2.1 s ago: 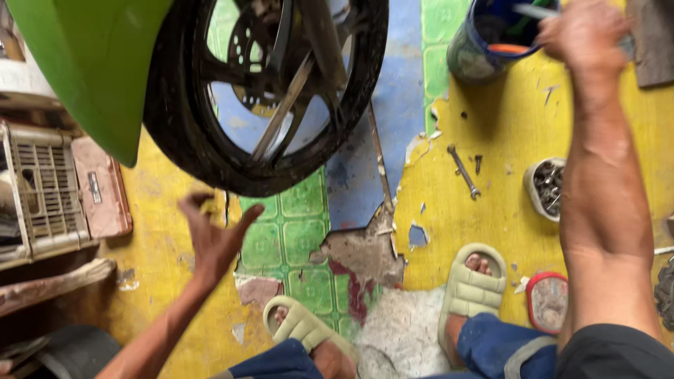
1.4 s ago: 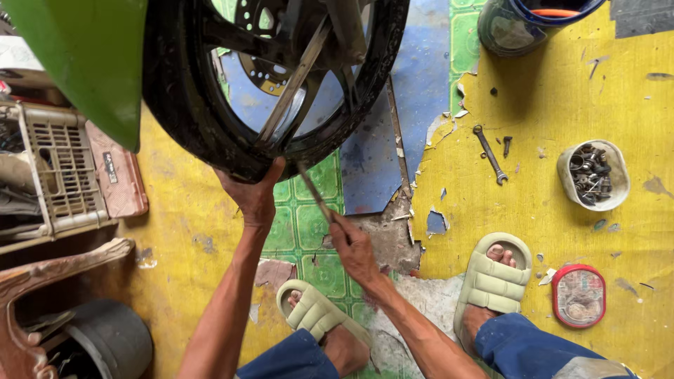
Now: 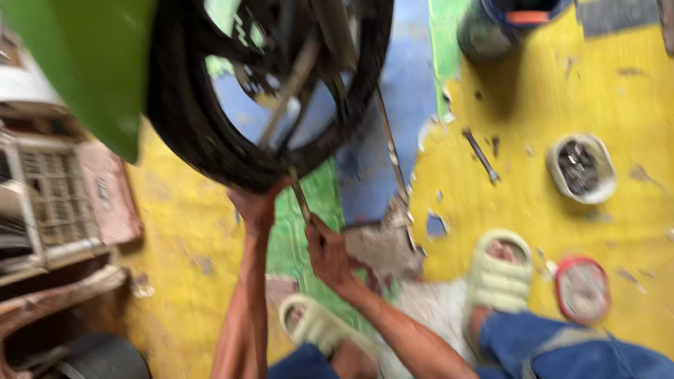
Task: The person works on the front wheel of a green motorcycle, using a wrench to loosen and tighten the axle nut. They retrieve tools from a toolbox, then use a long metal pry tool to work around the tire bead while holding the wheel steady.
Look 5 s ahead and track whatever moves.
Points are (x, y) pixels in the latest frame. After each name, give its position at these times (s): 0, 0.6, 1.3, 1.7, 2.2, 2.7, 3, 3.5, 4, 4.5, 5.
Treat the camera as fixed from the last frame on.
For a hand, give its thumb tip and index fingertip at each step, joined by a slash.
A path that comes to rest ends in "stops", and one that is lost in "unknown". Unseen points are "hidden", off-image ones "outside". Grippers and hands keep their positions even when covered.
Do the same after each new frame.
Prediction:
flat steel tire lever: (304, 207) (330, 195) (298, 207) (319, 200) (324, 192) (297, 208) (308, 203) (289, 209) (306, 198) (300, 204) (285, 210)
right hand: (308, 223)/(309, 209) (337, 209)/(333, 198) (301, 225)/(302, 210) (326, 205)/(323, 194) (333, 201)/(328, 189) (297, 224)/(296, 209) (310, 218)/(306, 207) (289, 225)/(288, 212) (315, 213)/(310, 205) (304, 217)/(300, 203) (285, 219)/(279, 217)

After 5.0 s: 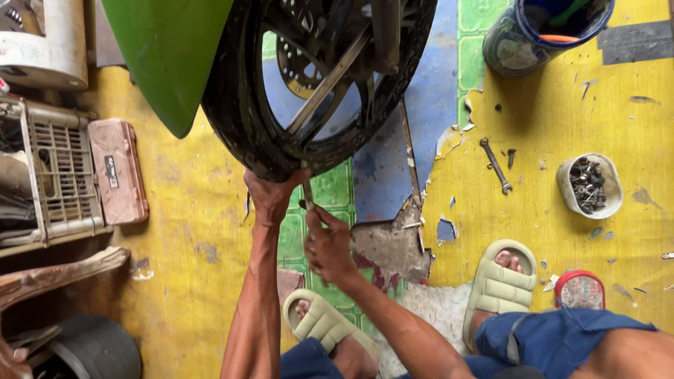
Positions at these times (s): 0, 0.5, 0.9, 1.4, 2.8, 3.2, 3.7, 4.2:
flat steel tire lever: (310, 202) (337, 194) (333, 193) (311, 198) (324, 195) (327, 194) (327, 204) (355, 215)
flat steel tire lever: (329, 83) (329, 83) (329, 83) (329, 83) (329, 83) (329, 83) (350, 59) (330, 78)
black motorcycle front wheel with tire: (316, 55) (317, 61) (317, 50) (321, 51) (319, 47) (320, 51) (330, 26) (325, 33)
left hand: (308, 171)/(292, 156) (314, 174)/(292, 153) (309, 169)/(292, 151) (309, 170)/(292, 157) (309, 171)/(291, 157) (311, 171)/(267, 152) (363, 85)/(327, 38) (355, 80)/(313, 72)
right hand: (310, 211)/(302, 209) (344, 205)/(332, 205) (338, 203)/(335, 193) (313, 208)/(314, 193) (323, 200)/(320, 189) (327, 205)/(321, 193) (329, 241)/(331, 200) (398, 242)/(389, 215)

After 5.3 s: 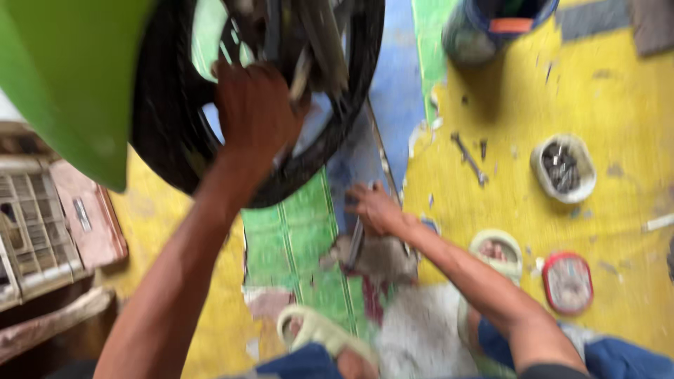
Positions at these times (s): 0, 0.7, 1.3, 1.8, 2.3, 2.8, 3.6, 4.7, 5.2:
flat steel tire lever: (357, 238) (344, 222) (340, 200) (324, 213) (310, 212) (288, 220) (306, 212) (335, 225) (358, 189)
flat steel tire lever: (298, 89) (287, 109) (287, 109) (287, 109) (287, 109) (287, 109) (287, 109) (290, 95) (297, 88)
black motorcycle front wheel with tire: (263, 72) (271, 79) (271, 79) (273, 84) (262, 74) (256, 79) (261, 85) (270, 69) (270, 65)
left hand: (318, 110)/(264, 71) outside (327, 253)/(312, 277) (297, 196)/(277, 183) (293, 190)/(275, 178) (278, 193)/(257, 180) (284, 197)/(261, 185) (309, 94)/(258, 59) (307, 99)/(258, 72)
right hand: (356, 219)/(344, 209) (361, 230)/(354, 218) (343, 211)/(333, 211) (330, 224)/(327, 216) (313, 219)/(312, 206) (286, 226)/(285, 214) (309, 224)/(311, 222) (401, 238)/(370, 240) (422, 131)/(385, 159)

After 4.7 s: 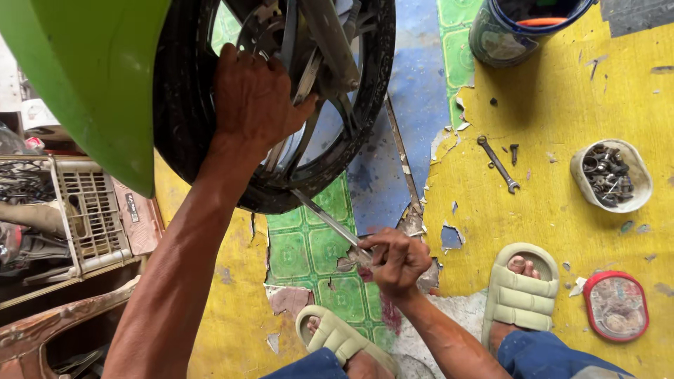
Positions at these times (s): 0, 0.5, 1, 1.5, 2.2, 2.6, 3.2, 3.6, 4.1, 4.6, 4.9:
flat steel tire lever: (337, 226) (359, 195) (333, 135) (337, 134) (353, 127) (354, 122) (357, 110) (357, 116) (341, 123) (344, 123) (341, 131)
flat steel tire lever: (300, 100) (305, 93) (302, 92) (301, 89) (397, 237) stops
black motorcycle front wheel with tire: (276, 76) (275, 72) (276, 69) (275, 66) (280, 55) (292, 92) (299, 88) (289, 79) stops
left hand: (317, 99)/(270, 67) (316, 103)/(269, 79) (317, 101)/(270, 86) (315, 101)/(266, 83) (325, 169)/(283, 136) (276, 231)/(270, 200) (349, 208)/(327, 198) (325, 204)/(304, 196) (310, 199)/(285, 187) (330, 200)/(301, 188) (324, 199)/(291, 188)
right hand: (400, 242)/(373, 243) (419, 133)/(385, 162) (393, 5)/(369, 30) (402, 10)/(374, 33) (392, 2)/(374, 34) outside/(360, 16) outside/(355, 4) outside outside outside/(330, 5) outside/(315, 13)

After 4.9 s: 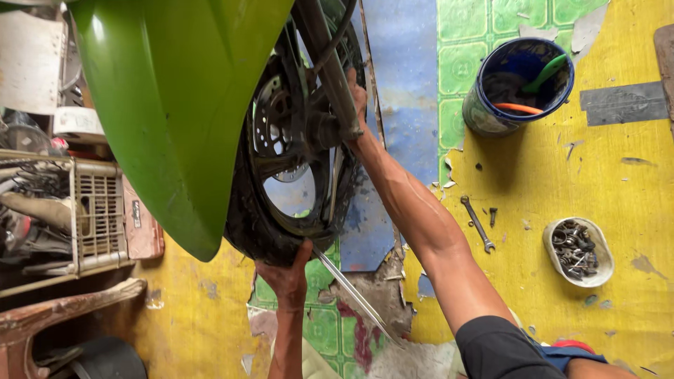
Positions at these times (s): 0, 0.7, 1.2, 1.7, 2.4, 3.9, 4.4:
flat steel tire lever: (337, 174) (400, 196) stops
flat steel tire lever: (355, 295) (355, 295) (337, 263) (340, 276) (290, 274) (288, 189) (304, 165)
black motorcycle front wheel with tire: (295, 132) (289, 136) (286, 142) (286, 140) (282, 144) (281, 134) (284, 130)
left hand: (308, 242)/(281, 227) (285, 234)/(247, 218) (285, 242)/(234, 220) (298, 239)/(248, 219) (276, 235)/(256, 219) (302, 199)/(274, 192) (309, 181)/(280, 195)
right hand: (350, 56)/(324, 78) (348, 195)/(352, 187) (365, 254)/(362, 243) (360, 276)/(358, 256) (307, 280)/(310, 261) (278, 97)/(303, 74) (312, 158)/(326, 97)

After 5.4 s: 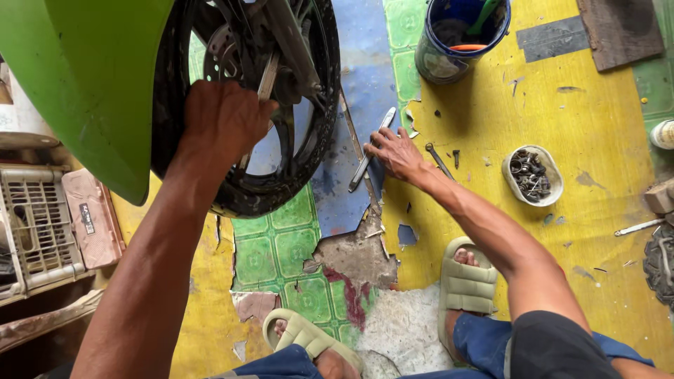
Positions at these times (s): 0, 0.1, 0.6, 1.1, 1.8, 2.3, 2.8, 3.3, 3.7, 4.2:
flat steel tire lever: (370, 152) (373, 155) hidden hidden (334, 144) (279, 240) (266, 234) (256, 233) (273, 219) (267, 233)
flat steel tire lever: (263, 93) (263, 90) (258, 88) (254, 88) (248, 113) stops
black motorcycle front wheel with tire: (250, 84) (249, 85) (245, 77) (238, 73) (241, 72) (246, 92) stops
left hand: (272, 107)/(240, 122) (271, 113)/(243, 121) (265, 105)/(233, 120) (261, 124)/(247, 96) (238, 190)/(192, 177) (258, 198)/(206, 174) (252, 197)/(234, 187) stops
right hand: (382, 158)/(363, 142) (379, 160)/(366, 149) (431, 78)/(428, 78) (460, 27)/(468, 20) (345, 159)/(345, 143) (290, 248)/(289, 230) (274, 251)/(276, 231) (261, 246)/(263, 226) (285, 232)/(280, 221) (277, 239)/(278, 222)

